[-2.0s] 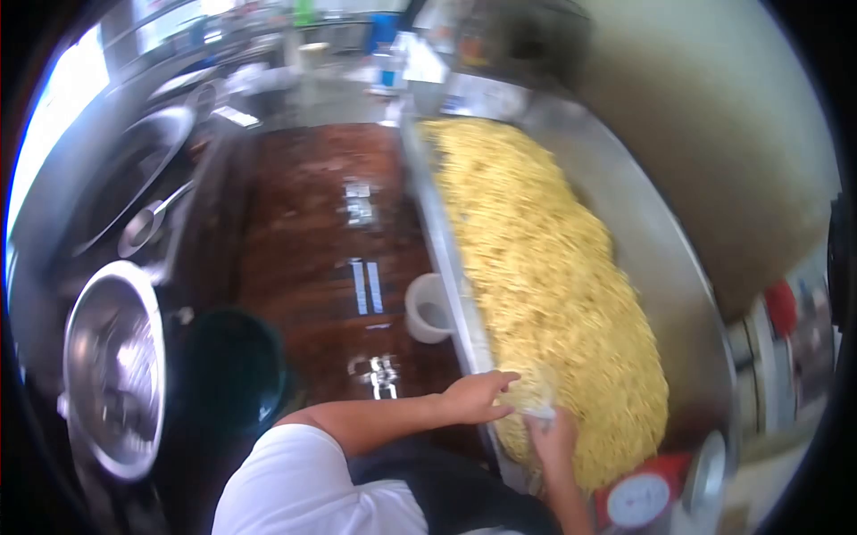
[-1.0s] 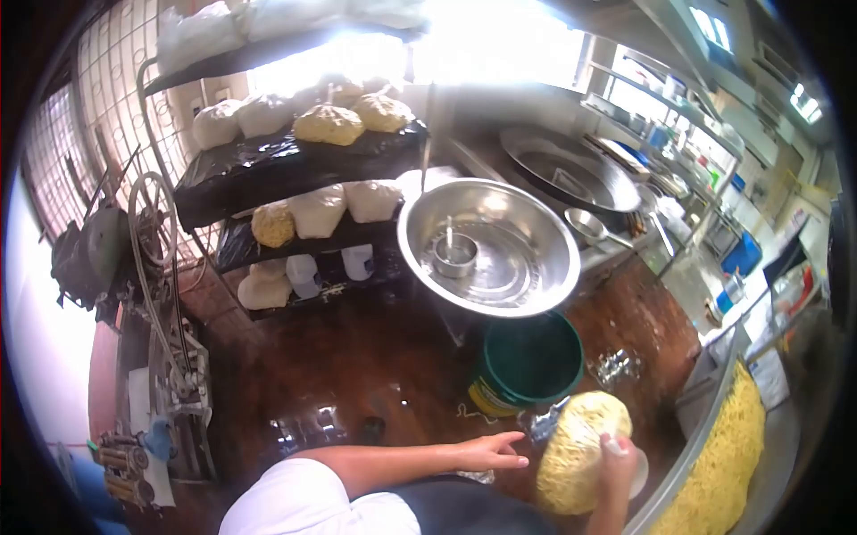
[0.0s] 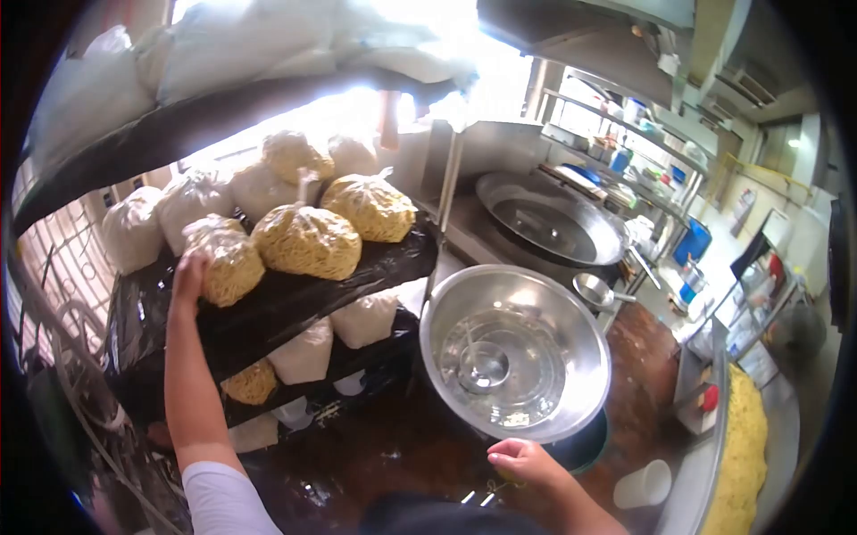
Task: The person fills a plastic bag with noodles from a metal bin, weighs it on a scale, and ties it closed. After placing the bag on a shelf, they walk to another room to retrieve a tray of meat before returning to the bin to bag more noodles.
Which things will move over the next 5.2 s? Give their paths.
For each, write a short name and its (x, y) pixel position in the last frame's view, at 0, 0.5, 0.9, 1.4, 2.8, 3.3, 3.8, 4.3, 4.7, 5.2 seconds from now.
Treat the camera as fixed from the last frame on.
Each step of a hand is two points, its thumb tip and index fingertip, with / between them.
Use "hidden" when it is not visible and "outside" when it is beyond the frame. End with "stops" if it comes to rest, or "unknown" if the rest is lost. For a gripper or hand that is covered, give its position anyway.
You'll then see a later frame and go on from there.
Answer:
clear plastic bag: hidden hidden hidden hidden hidden hidden hidden (640, 212) (671, 238) (701, 262)
left hand: (197, 252)/(205, 253) (406, 356)/(404, 335) (560, 498)/(556, 485) (659, 469)/(652, 461) (693, 255)/(690, 255) (639, 223)/(637, 226) (635, 228)/(631, 229) (638, 203)/(639, 205) (665, 228)/(666, 231) (685, 246)/(685, 247)
right hand: (491, 453)/(491, 449) (518, 466)/(518, 461) (611, 492)/(607, 489) (686, 472)/(680, 474) (706, 298)/(703, 300) (701, 332)/(702, 334) (697, 298)/(696, 302) (693, 311)/(693, 315) (687, 261)/(684, 265) (714, 264)/(712, 267)

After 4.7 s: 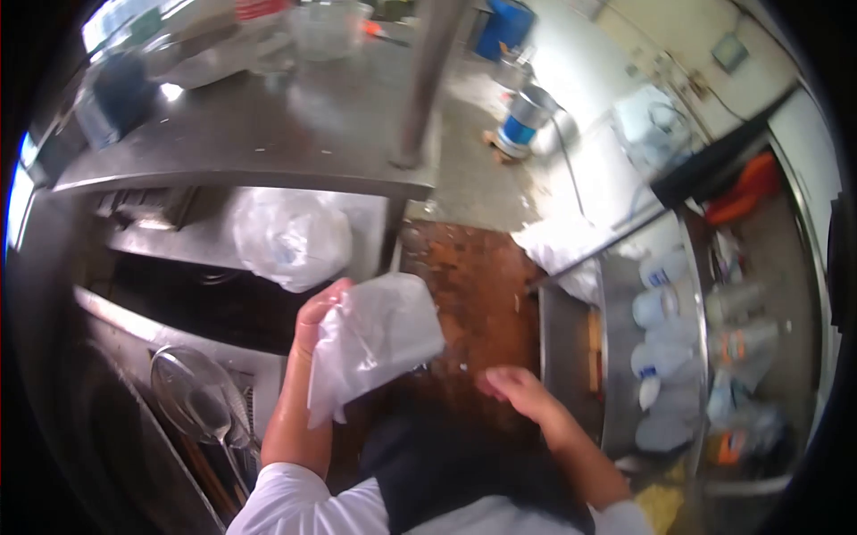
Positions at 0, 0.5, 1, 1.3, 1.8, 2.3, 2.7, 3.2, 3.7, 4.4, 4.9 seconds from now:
clear plastic bag: (375, 337) (564, 364) (641, 445) (639, 473) (646, 461) (604, 467) (604, 498) outside outside outside outside
left hand: (325, 292)/(344, 286) (477, 304)/(477, 294) (603, 437)/(621, 439) (641, 455)/(634, 463) (650, 438)/(644, 457) (602, 448)/(600, 458) (606, 505)/(601, 506) outside outside outside outside
right hand: (490, 375)/(481, 380) (626, 376)/(613, 363) (650, 464)/(640, 454) (642, 478)/(630, 472) (625, 478)/(634, 470) (594, 497)/(591, 495) outside outside outside outside outside

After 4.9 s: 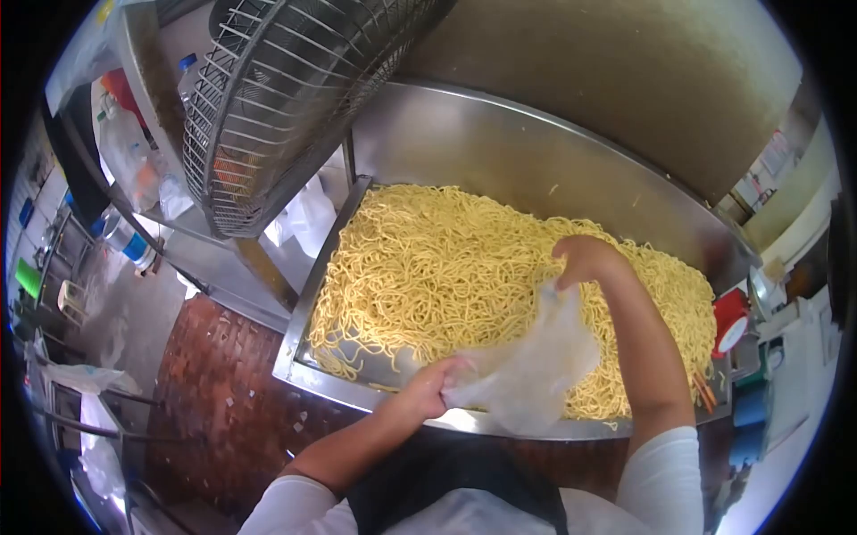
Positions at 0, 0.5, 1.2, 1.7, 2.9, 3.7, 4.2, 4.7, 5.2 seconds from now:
clear plastic bag: (529, 370) (489, 388) (490, 396) (502, 353) (441, 369) (429, 378) (396, 370) (384, 378) (366, 377)
handful of yellow noodles: hidden (421, 263) (445, 239) (574, 117) (450, 360) (434, 348) (429, 364) (421, 319) (373, 356)
left hand: (457, 357)/(469, 359) (429, 358)/(443, 362) (431, 359)/(454, 363) (431, 282)/(451, 287) (455, 240)/(462, 255) (476, 285)/(469, 249) (440, 331)/(439, 311) (370, 334)/(372, 309) (340, 360)/(332, 333)
right hand: (554, 285)/(551, 254) (421, 284)/(409, 243) (456, 203)/(451, 208) (599, 21)/(577, 15) (409, 378)/(408, 372) (367, 357)/(351, 343) (473, 370)/(464, 349) (540, 246)/(535, 238) (426, 357)/(403, 307)

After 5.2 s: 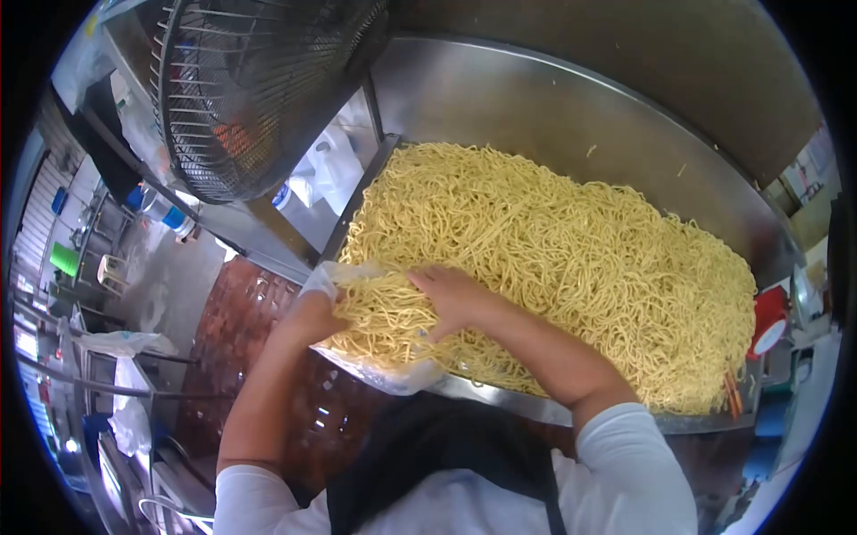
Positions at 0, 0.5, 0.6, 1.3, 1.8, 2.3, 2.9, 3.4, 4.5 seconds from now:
clear plastic bag: (375, 340) (387, 348) (402, 350) (441, 352) (440, 362) (389, 334) (489, 391) hidden hidden
handful of yellow noodles: (383, 318) (403, 320) (408, 320) (447, 323) (450, 350) (394, 331) (503, 378) hidden hidden
left hand: (346, 321)/(342, 294) (354, 250)/(403, 214) (408, 274)/(421, 223) (437, 285)/(452, 258) (484, 286)/(476, 259) (359, 328)/(347, 296) (519, 326)/(520, 288) (693, 506)/(696, 493) (769, 471)/(768, 466)
right hand: (438, 323)/(416, 269) (362, 308)/(357, 286) (354, 301)/(347, 289) (475, 277)/(478, 236) (431, 265)/(426, 243) (490, 283)/(505, 275) (632, 428)/(635, 428) (679, 528)/(677, 528) (706, 520)/(704, 521)

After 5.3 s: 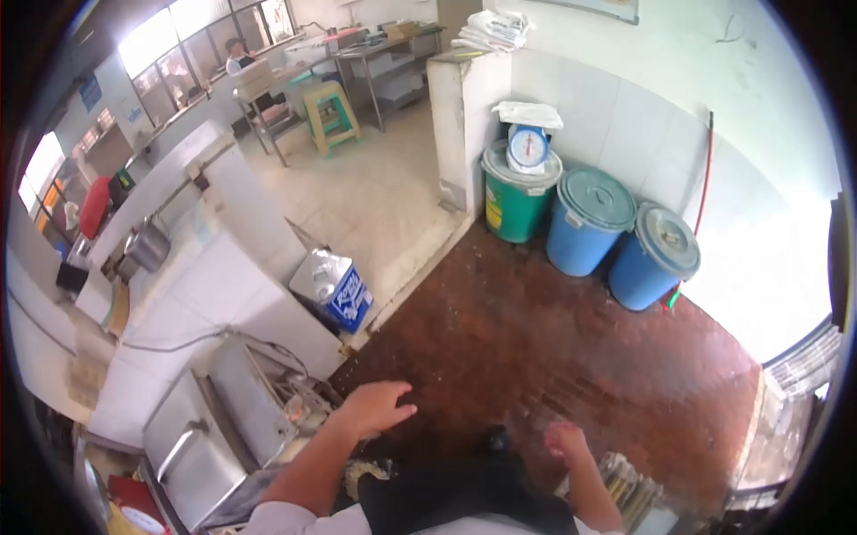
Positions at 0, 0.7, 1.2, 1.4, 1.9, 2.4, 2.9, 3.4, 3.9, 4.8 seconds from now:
left hand: (414, 411)/(408, 387) (368, 201)/(363, 204) (337, 111)/(332, 116) (319, 103)/(314, 109) (256, 103)/(254, 109) (214, 115)/(215, 118) (202, 115)/(204, 118) (216, 121)/(219, 122) (244, 119)/(246, 121) (251, 121)/(252, 125)
right hand: (552, 423)/(549, 423) (479, 246)/(484, 250) (453, 167)/(461, 169) (386, 99)/(387, 101) (343, 117)/(347, 118) (289, 123)/(294, 122) (248, 126)/(251, 128) (240, 125)/(241, 127) (263, 115)/(269, 121) (284, 108)/(285, 116)

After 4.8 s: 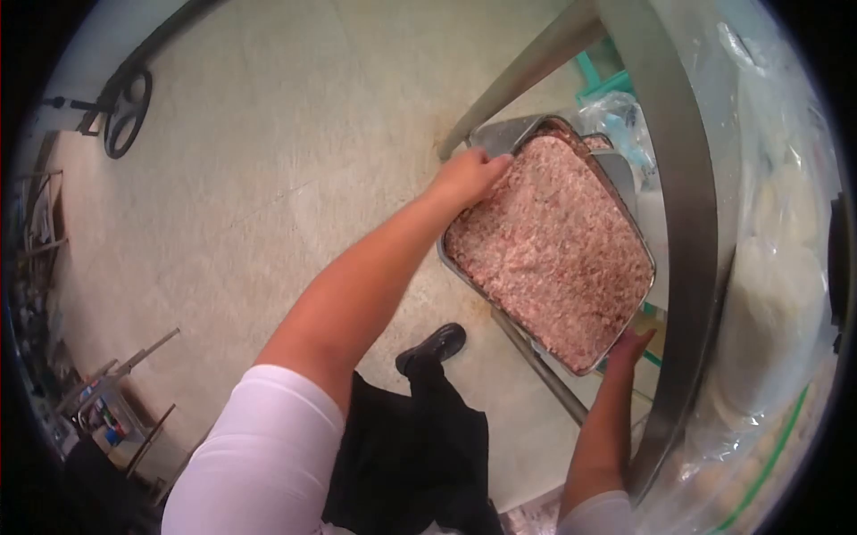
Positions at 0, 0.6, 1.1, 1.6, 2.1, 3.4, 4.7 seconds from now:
metal tray of ground meat: (549, 249) (518, 261) (418, 394) (554, 441) (647, 445) (741, 232) hidden
left hand: (504, 158)/(486, 164) (432, 206)/(421, 226) (261, 389)/(270, 389) (542, 431)/(527, 429) (698, 413)/(690, 405) (746, 109)/(731, 98) (629, 510)/(622, 503)
right hand: (648, 321)/(620, 307) (629, 274)/(612, 271) (549, 343)/(520, 351) (607, 457)/(589, 451) (637, 493)/(634, 476) (765, 296)/(749, 296) outside

